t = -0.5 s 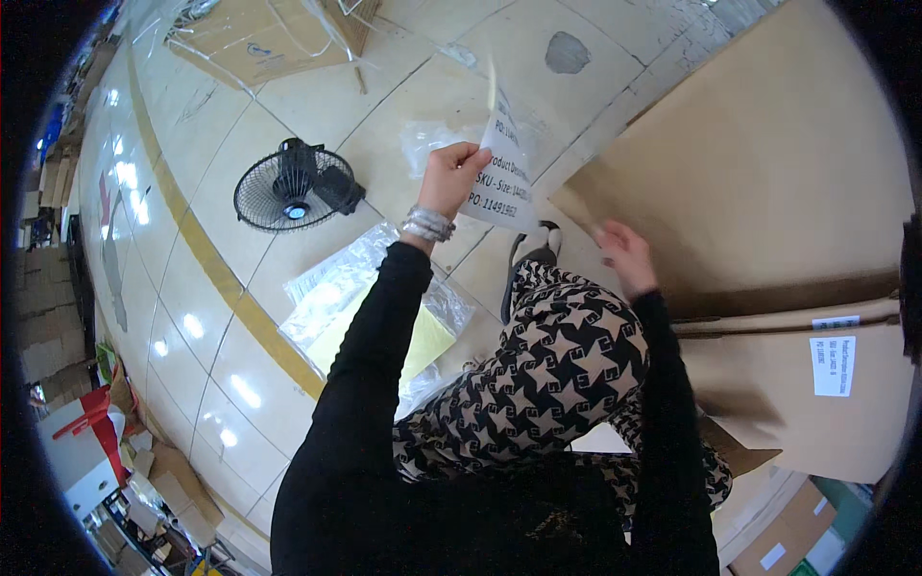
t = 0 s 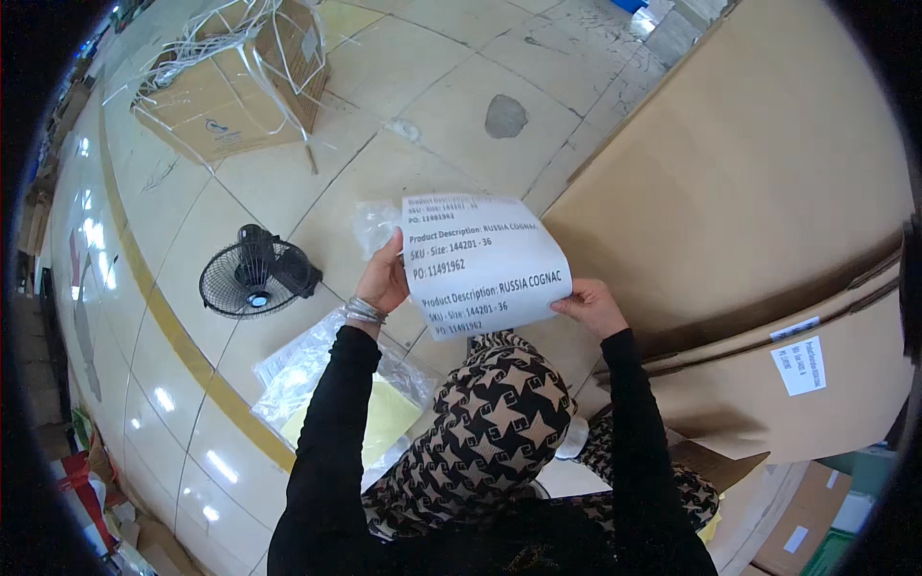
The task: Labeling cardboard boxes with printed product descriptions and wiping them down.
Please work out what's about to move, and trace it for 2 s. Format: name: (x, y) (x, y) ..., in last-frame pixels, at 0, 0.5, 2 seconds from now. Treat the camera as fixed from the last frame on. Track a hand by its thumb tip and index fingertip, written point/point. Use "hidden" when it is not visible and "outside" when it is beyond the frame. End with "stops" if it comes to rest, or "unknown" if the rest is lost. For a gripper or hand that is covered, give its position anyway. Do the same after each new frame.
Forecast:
label sheet with yellow backing: (480, 261) (483, 276) (422, 256)
white printed product label: (493, 305) (492, 319) (599, 261)
left hand: (416, 242)/(424, 236) (429, 260)/(418, 218) (394, 248)/(361, 205)
right hand: (555, 299)/(550, 286) (565, 282)/(569, 230) (694, 281)/(700, 278)

